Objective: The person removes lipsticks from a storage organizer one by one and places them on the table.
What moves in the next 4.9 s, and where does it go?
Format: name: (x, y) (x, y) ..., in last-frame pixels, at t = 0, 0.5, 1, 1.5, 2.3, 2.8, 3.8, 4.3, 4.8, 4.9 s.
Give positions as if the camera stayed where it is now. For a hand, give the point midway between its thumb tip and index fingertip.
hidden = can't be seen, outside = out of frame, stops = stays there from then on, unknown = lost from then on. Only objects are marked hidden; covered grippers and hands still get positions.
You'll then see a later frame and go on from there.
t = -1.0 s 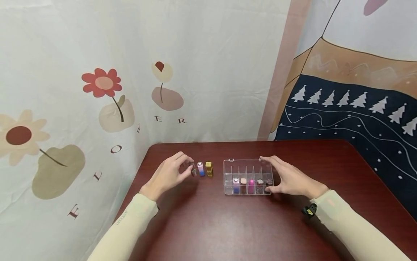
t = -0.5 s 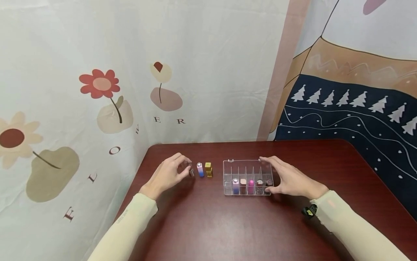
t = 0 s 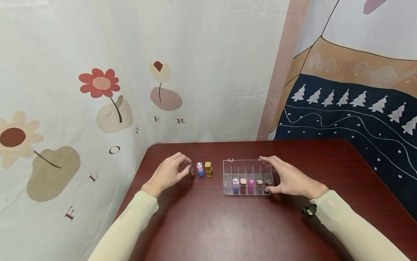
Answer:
left hand: (184, 166) (184, 167) (185, 167) (185, 166) (185, 162) (191, 162) (210, 170) (218, 174) (223, 177) (224, 178)

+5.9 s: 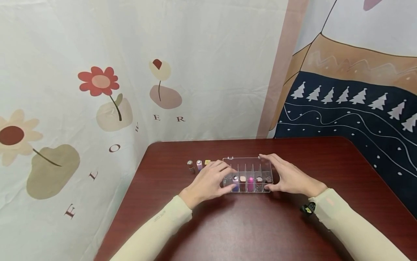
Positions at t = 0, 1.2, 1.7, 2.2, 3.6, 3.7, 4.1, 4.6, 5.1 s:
pink and blue gradient lipstick: (236, 183) (236, 184) (236, 184) (236, 183) (234, 181) (234, 180) (231, 177) (225, 174) (217, 173)
left hand: (230, 180) (231, 180) (231, 179) (231, 179) (229, 177) (228, 177) (225, 175) (219, 172) (210, 172)

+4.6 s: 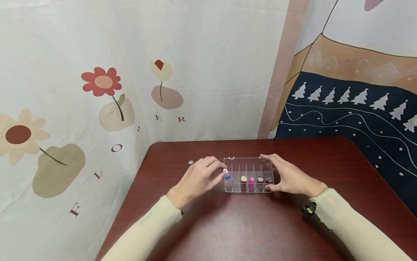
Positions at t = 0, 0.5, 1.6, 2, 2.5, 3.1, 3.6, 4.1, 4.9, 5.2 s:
pink and blue gradient lipstick: (226, 174) (217, 173) (199, 176) (192, 175) (187, 173) (184, 169) (184, 168) stops
left hand: (220, 172) (211, 171) (193, 174) (186, 173) (181, 171) (177, 167) (178, 165) (177, 163) (184, 161) (194, 164)

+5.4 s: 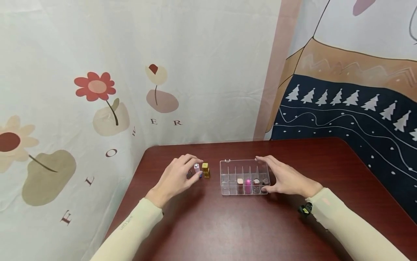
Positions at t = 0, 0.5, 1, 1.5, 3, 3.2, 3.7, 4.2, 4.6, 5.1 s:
dark red lipstick with rose-gold top: (240, 185) (240, 185) (240, 185) (240, 185) (241, 184) (240, 184) (240, 184) (240, 182) (238, 178) (235, 174)
left hand: (195, 168) (209, 171) (223, 176) (233, 178) (235, 183) (235, 183) (233, 182) (233, 180) (231, 177) (228, 173)

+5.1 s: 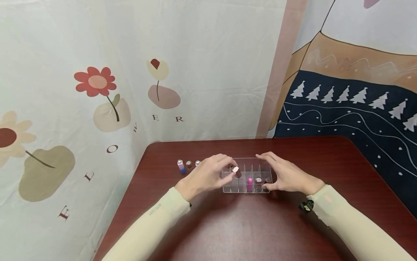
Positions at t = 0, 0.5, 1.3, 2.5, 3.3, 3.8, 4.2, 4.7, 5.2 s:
dark red lipstick with rose-gold top: (237, 173) (228, 170) (214, 167) (206, 174) (205, 176) (204, 177) (205, 176) stops
left hand: (229, 172) (220, 168) (205, 166) (200, 172) (198, 175) (198, 176) (198, 174) (202, 170) (214, 170)

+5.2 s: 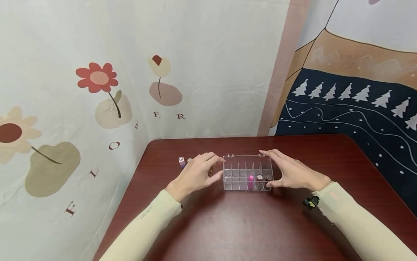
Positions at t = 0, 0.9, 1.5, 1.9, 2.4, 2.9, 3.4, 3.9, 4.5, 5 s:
hot pink lipstick: (251, 181) (251, 181) (251, 181) (251, 181) (251, 181) (251, 181) (251, 181) (250, 179) (245, 174) (236, 171)
left hand: (217, 167) (237, 173) (243, 176) (246, 179) (246, 179) (247, 180) (247, 178) (245, 176) (240, 173) (230, 170)

